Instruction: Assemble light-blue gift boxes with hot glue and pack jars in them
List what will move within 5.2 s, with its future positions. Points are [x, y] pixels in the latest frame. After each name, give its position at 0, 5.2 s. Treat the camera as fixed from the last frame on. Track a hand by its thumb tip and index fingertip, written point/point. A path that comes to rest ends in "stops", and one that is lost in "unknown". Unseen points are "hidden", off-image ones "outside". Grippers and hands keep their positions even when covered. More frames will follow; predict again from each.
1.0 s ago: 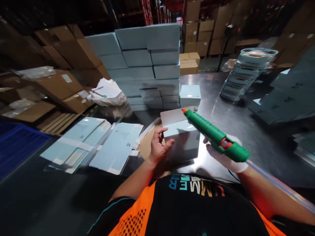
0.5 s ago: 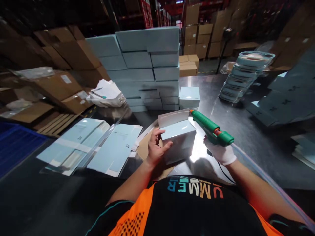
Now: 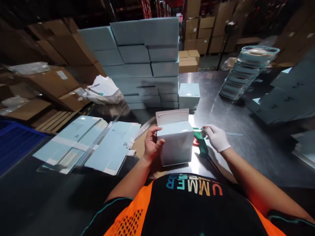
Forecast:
green hot glue gun: [199, 138] [244, 162]
light-blue gift box: [176, 141] [197, 91]
light-blue gift box: [113, 146] [185, 167]
left hand: [164, 141]/[160, 130] [189, 176]/[175, 154]
right hand: [201, 125]/[200, 131] [223, 177]/[223, 169]

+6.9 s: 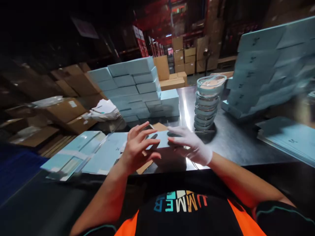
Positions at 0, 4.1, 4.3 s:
light-blue gift box: [165, 149] [160, 145] [165, 144]
left hand: [164, 155]/[164, 142] [145, 144]/[144, 138] [150, 146]/[149, 138]

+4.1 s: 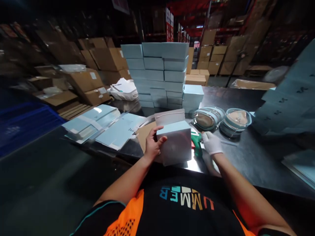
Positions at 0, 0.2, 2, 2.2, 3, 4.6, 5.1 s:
light-blue gift box: [174, 140] [178, 140] [194, 83] stops
light-blue gift box: [121, 130] [121, 130] [125, 127] [120, 113] [179, 149] stops
left hand: [167, 136]/[163, 128] [170, 138]/[168, 130] [125, 122]/[114, 120] [113, 108]/[107, 109] [169, 145]/[158, 119] [175, 140]/[169, 128] [171, 138]/[164, 127]

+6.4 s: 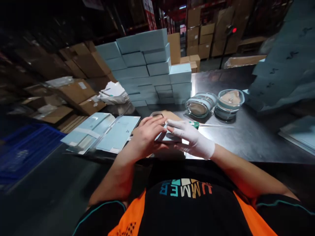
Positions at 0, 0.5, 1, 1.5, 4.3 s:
light-blue gift box: [167, 141] [148, 112] [166, 121] [176, 132] [171, 131]
left hand: [170, 145]/[167, 135] [136, 122]/[116, 113] [153, 136]/[141, 122] [172, 148]/[159, 134] [157, 130]/[154, 125]

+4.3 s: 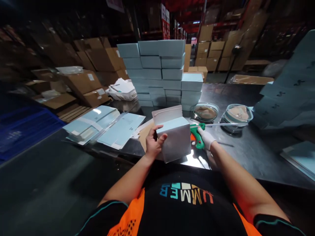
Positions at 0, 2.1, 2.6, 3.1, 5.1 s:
light-blue gift box: [173, 136] [195, 69] stops
light-blue gift box: [122, 130] [120, 125] [123, 91] [174, 128] [179, 141]
left hand: [166, 134]/[162, 128] [112, 121]/[103, 118] [128, 116]/[123, 123] [168, 141]/[157, 125] [179, 133]/[170, 124]

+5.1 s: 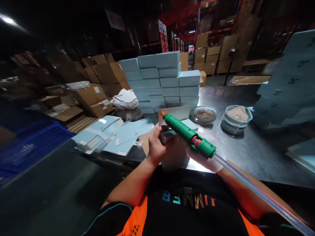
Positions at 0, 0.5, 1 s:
green hot glue gun: hidden [200, 134] [202, 150]
left hand: [176, 136]/[168, 129] [164, 131]/[161, 126] [174, 137]/[169, 131]

